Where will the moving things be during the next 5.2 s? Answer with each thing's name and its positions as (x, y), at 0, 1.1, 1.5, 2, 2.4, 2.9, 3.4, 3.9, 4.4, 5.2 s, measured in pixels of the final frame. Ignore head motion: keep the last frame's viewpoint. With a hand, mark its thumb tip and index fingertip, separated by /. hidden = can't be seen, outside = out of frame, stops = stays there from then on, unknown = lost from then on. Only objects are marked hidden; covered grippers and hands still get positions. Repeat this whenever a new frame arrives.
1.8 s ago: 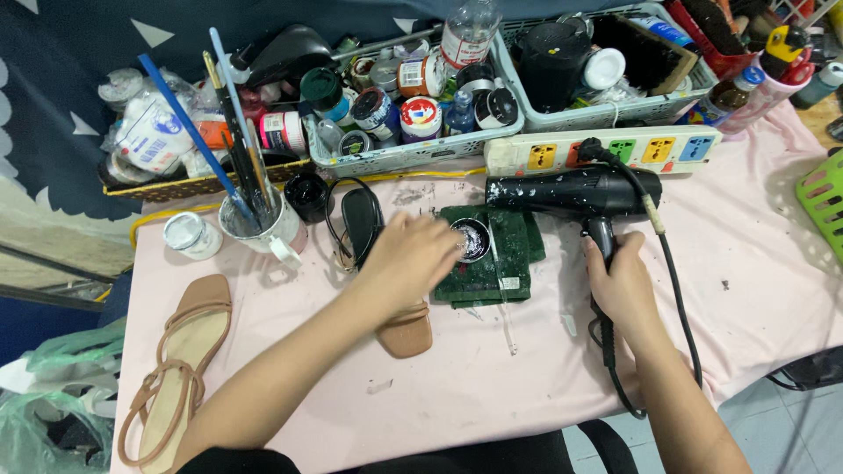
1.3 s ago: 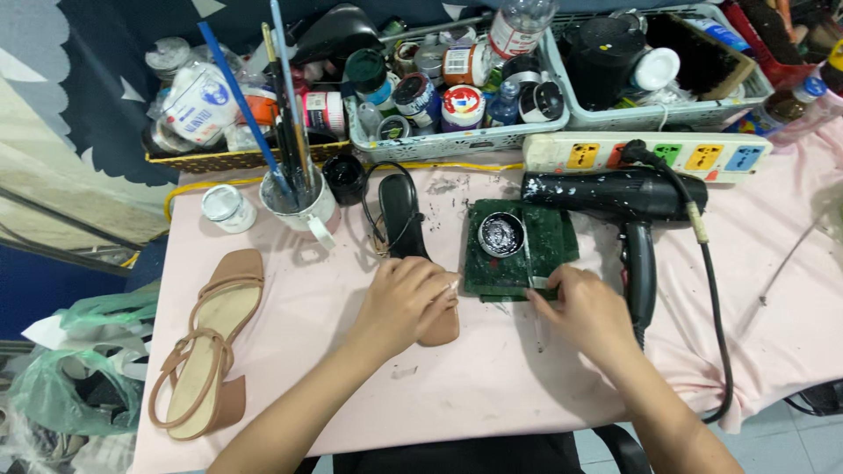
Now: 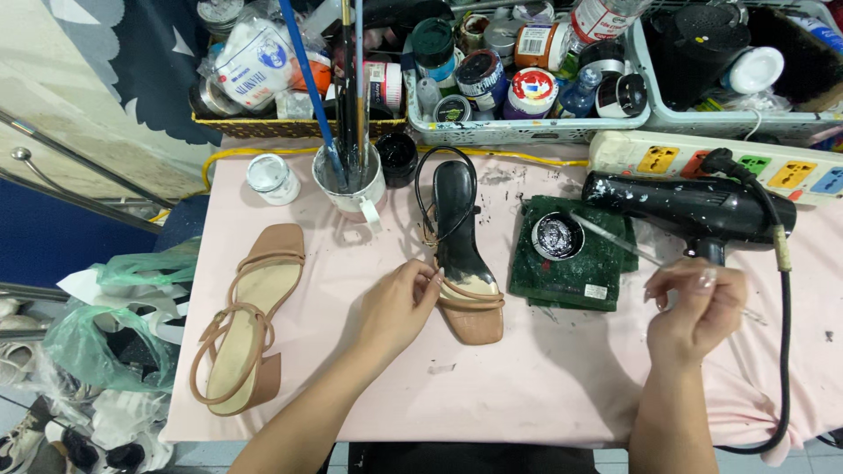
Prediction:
thin clear-handled paintbrush: (663, 266) (642, 272) (642, 274) (644, 272) (642, 273) (640, 273) (639, 274) (675, 262) (668, 283) (609, 272)
left hand: (439, 281)/(428, 281) (443, 278)/(432, 235) (440, 276)/(429, 235) (423, 259)/(411, 228) (415, 257)/(410, 223) (407, 249)/(416, 231) (412, 241)/(419, 233) (407, 251)/(405, 245) (403, 243)/(409, 247) (402, 241)/(410, 246)
right hand: (709, 272)/(694, 275) (674, 267)/(658, 278) (671, 274)/(655, 281) (684, 273)/(667, 286) (682, 275)/(663, 285) (679, 271)/(661, 286) (676, 270)/(659, 286) (718, 274)/(698, 283) (699, 287)/(690, 294) (619, 279)/(624, 282)

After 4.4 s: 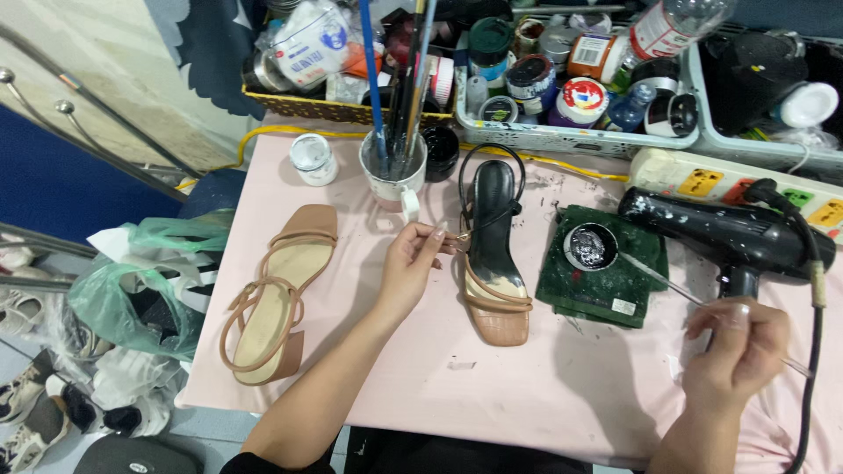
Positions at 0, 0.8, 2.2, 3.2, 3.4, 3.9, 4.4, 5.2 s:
thin clear-handled paintbrush: (705, 305) (648, 286) (621, 323) (603, 302) (599, 296) stops
left hand: (439, 232)/(443, 237) (437, 230)/(443, 237) (438, 233)/(445, 238) (443, 231)/(451, 235) (442, 230)/(452, 232) (450, 231)/(460, 231) (450, 228)/(455, 223) (449, 227)/(455, 220)
right hand: (740, 312)/(728, 318) (657, 295)/(661, 298) (625, 344)/(621, 314) (540, 280)/(533, 263) (494, 260)/(482, 238) (475, 244)/(469, 226) (473, 233)/(469, 218) (458, 238)/(454, 223)

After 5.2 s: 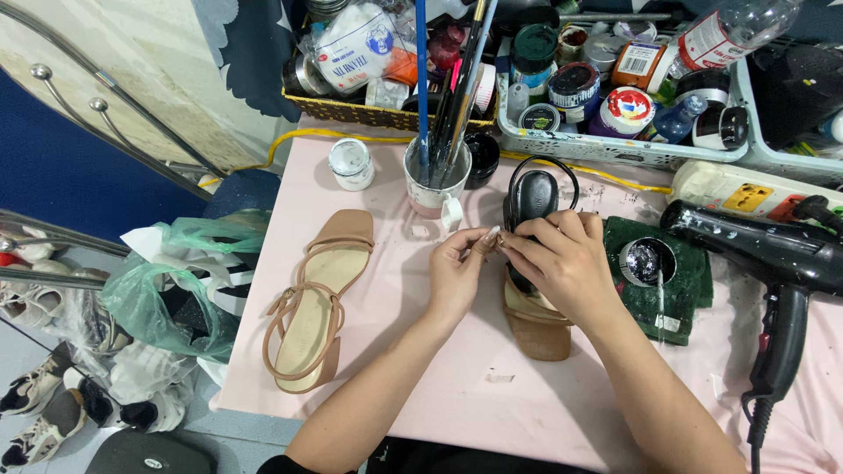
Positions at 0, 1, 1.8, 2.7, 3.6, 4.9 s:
left hand: (489, 238)/(495, 231) (483, 235)/(485, 225) (483, 236)/(476, 204) (503, 263)/(494, 249) (498, 255)/(490, 218) (482, 238)/(484, 232)
right hand: (507, 252)/(504, 237) (509, 247)/(517, 233) (511, 255)/(512, 243) (518, 257)/(513, 235) (524, 252)/(525, 232) (508, 254)/(508, 237)

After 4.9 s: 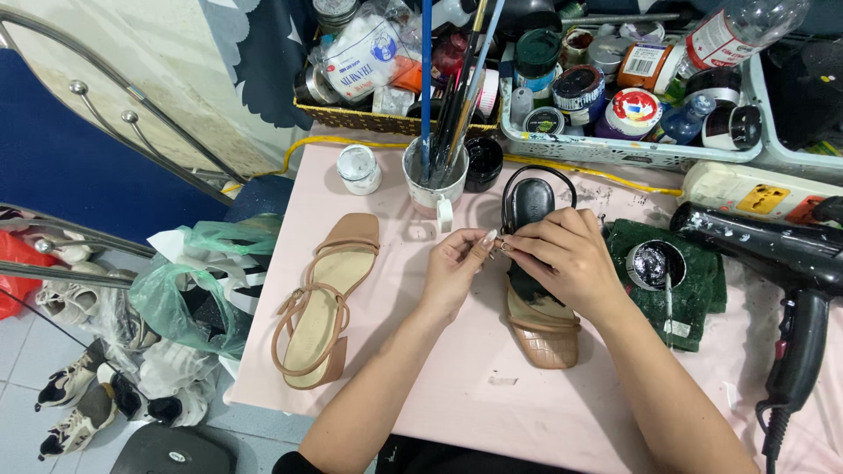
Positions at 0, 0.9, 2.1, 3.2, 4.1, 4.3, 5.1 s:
left hand: (488, 242)/(491, 236) (501, 245)/(506, 256) (501, 245)/(502, 244) stops

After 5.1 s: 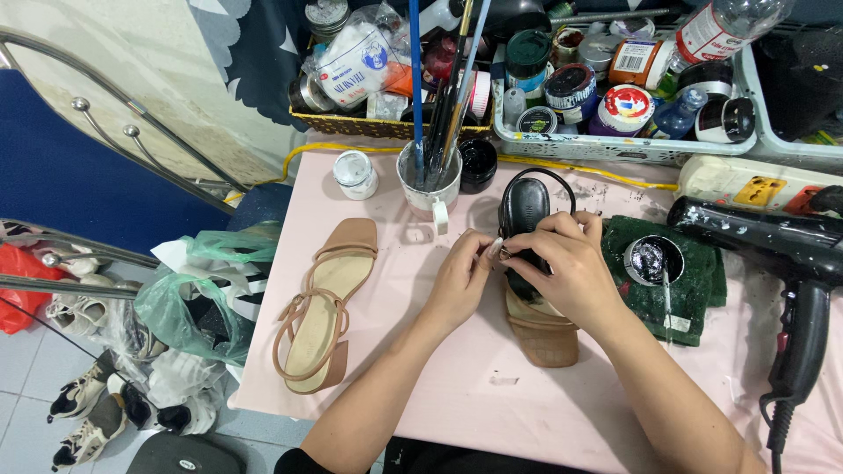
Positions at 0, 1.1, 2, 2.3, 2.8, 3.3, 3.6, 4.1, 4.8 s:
left hand: (495, 249)/(494, 248) (495, 265)/(490, 251) (495, 266)/(480, 250) (496, 265)/(485, 253) (484, 258)/(474, 253) (498, 255)/(494, 243) (501, 256)/(496, 247) (493, 259)/(494, 246) (490, 263)/(488, 256)
right hand: (507, 264)/(511, 247) (508, 269)/(509, 255) (507, 264)/(507, 242) (501, 260)/(495, 233) (504, 259)/(497, 242) (518, 240)/(508, 232) (517, 247)/(514, 242) (524, 249)/(516, 244) (518, 272)/(504, 247)

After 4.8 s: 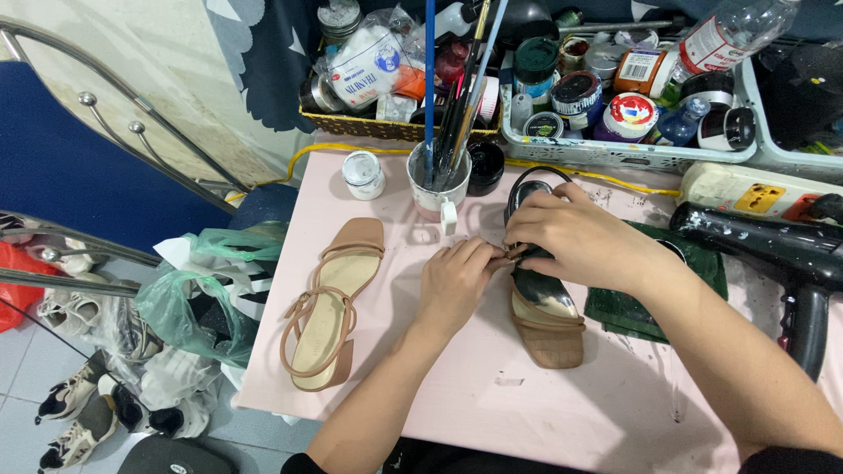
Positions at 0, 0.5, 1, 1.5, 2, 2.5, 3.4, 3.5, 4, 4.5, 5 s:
left hand: (497, 264)/(495, 257) (500, 266)/(497, 251) (511, 269)/(503, 255) (510, 265)/(492, 259) (512, 264)/(504, 251) (511, 273)/(498, 247) (501, 255)/(489, 249) (497, 258)/(491, 247) (510, 271)/(503, 262) (513, 274)/(501, 261) (506, 266)/(500, 254)
right hand: (526, 273)/(512, 248) (520, 270)/(519, 253) (522, 264)/(515, 247) (516, 263)/(502, 252) (525, 260)/(519, 243) (523, 262)/(522, 250) (518, 251)/(507, 232) (527, 240)/(517, 217) (533, 275)/(535, 260) (527, 273)/(525, 259) (521, 269)/(523, 255)

